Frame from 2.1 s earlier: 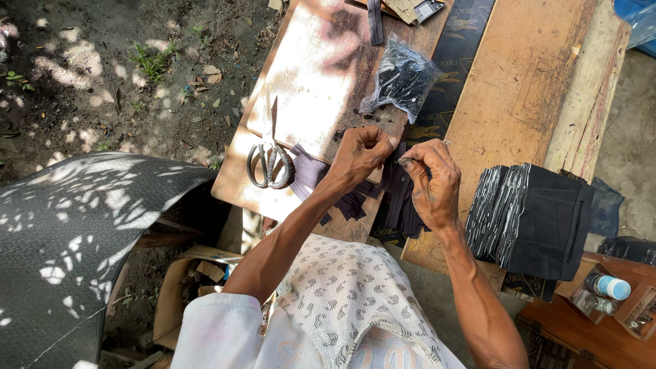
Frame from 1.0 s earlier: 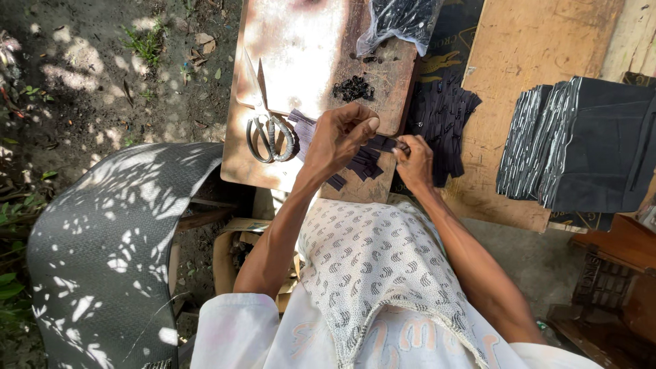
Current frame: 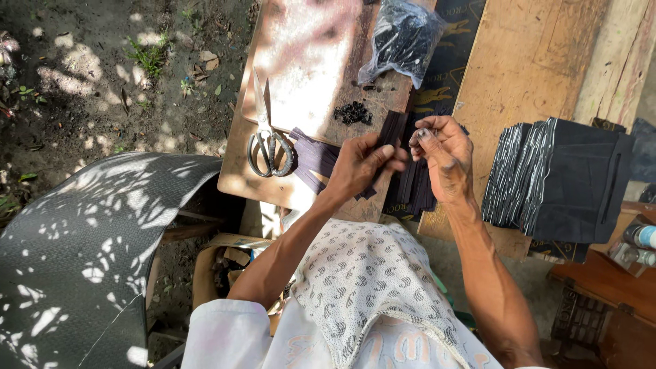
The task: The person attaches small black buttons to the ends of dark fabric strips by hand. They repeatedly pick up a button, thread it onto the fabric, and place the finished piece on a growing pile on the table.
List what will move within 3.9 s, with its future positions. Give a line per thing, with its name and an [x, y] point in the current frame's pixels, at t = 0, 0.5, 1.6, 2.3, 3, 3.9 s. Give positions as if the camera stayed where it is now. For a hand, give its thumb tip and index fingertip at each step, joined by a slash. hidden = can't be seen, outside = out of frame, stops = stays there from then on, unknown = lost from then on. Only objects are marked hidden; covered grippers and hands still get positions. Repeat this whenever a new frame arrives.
dark fabric zipper strip: [387, 144] [390, 151] [387, 158] [365, 144] [363, 128] [392, 166]
small black slider button: hidden hidden hidden hidden [375, 84] [409, 141]
left hand: [393, 146]/[400, 145] [395, 150]/[393, 129] [390, 133]/[384, 134] [369, 135]/[356, 145] [364, 111]/[364, 124] [402, 144]/[397, 156]
right hand: [424, 132]/[422, 127] [403, 145]/[408, 136] [407, 126]/[400, 126] [384, 94]/[381, 91] [382, 81]/[375, 83] [420, 142]/[420, 130]

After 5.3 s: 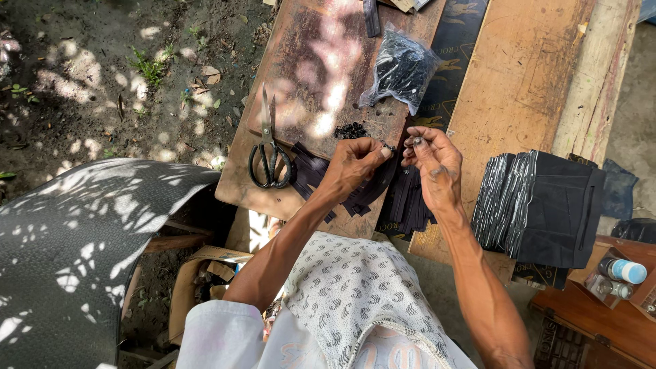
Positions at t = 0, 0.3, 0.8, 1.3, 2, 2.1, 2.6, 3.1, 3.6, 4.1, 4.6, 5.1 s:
dark fabric zipper strip: [382, 177] [388, 167] [388, 175] [390, 177] [391, 171] [388, 176] [385, 182] [388, 183] [388, 184] [393, 182] stops
small black slider button: [391, 148] [392, 148] [390, 152] [393, 155] [396, 154] [396, 155] [398, 156] [398, 157] [399, 158] [403, 157] [403, 160] [399, 160]
left hand: [387, 150]/[378, 164] [388, 148]/[378, 161] [389, 158]/[382, 168] [390, 162]/[379, 172] [392, 159]/[385, 165] [392, 159]/[383, 167] [392, 157]/[386, 166] [392, 157]/[388, 166] [392, 157]/[392, 162] [399, 158]/[395, 161] [398, 159]/[394, 164] [393, 152]/[391, 157]
right hand: [418, 143]/[412, 133] [402, 156]/[406, 136] [408, 168]/[411, 138] [405, 171]/[409, 141] [403, 168]/[405, 140] [399, 170]/[396, 158] [407, 164]/[407, 149] [405, 164]/[404, 151] [408, 165]/[406, 151] [410, 162]/[412, 155] [408, 161]/[413, 155] [396, 171]/[404, 156]

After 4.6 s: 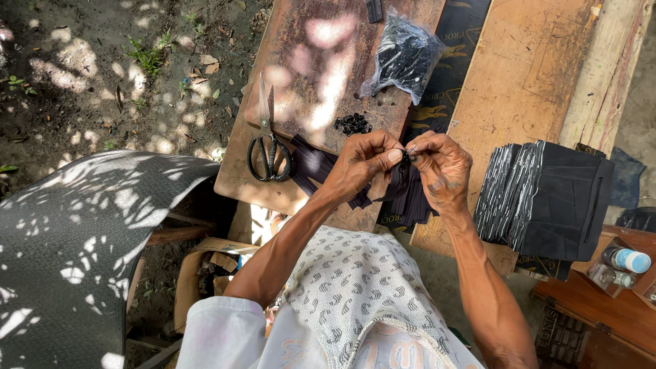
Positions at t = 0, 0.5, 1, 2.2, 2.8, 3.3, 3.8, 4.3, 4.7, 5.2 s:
dark fabric zipper strip: hidden hidden hidden [374, 175] [396, 179] [391, 182] [391, 172] [388, 161] [355, 172] [351, 165]
left hand: [400, 155]/[396, 159] [395, 147]/[394, 152] [396, 143]/[380, 161] [393, 145]/[390, 150] [388, 184]/[406, 163] [406, 174]/[390, 179] [398, 156]/[397, 153] [392, 169]/[385, 165] [359, 170]/[354, 168] [355, 154]/[347, 163]
right hand: [411, 156]/[416, 150] [399, 166]/[406, 151] [410, 149]/[409, 147] [385, 174]/[386, 171] [407, 185]/[408, 185] [409, 158]/[410, 151] [408, 158]/[407, 154] [404, 155]/[398, 154] [383, 140]/[379, 135] [371, 126]/[369, 126]

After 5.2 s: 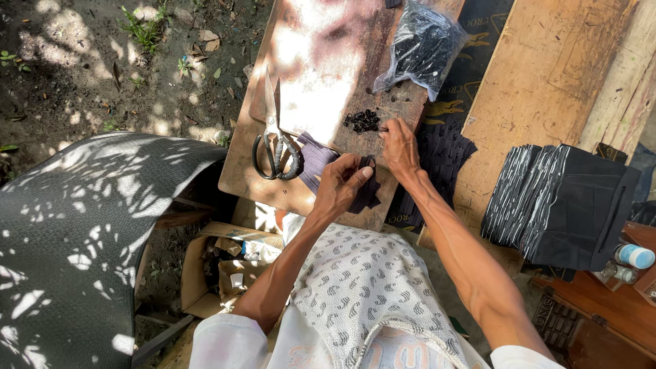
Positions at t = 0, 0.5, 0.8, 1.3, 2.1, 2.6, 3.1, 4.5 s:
dark fabric zipper strip: [366, 180] [377, 188] [391, 199] [396, 205] [397, 200] [401, 201] [404, 203] [405, 208]
small black slider button: [381, 128] [413, 145] [413, 165] [414, 178] [408, 166] [404, 173] [408, 179] [417, 185]
left hand: [371, 170]/[362, 177] [383, 174]/[378, 178] [400, 177]/[399, 181] [410, 183]/[400, 196] [404, 173]/[394, 187] [401, 181]/[392, 189] [406, 186]/[394, 195] [408, 191]/[410, 190]
right hand: [385, 129]/[384, 130] [419, 147]/[416, 137] [424, 166]/[421, 157] [428, 182]/[426, 170] [438, 175]/[432, 156] [422, 196]/[431, 157] [420, 198]/[431, 159] [425, 192]/[424, 178]

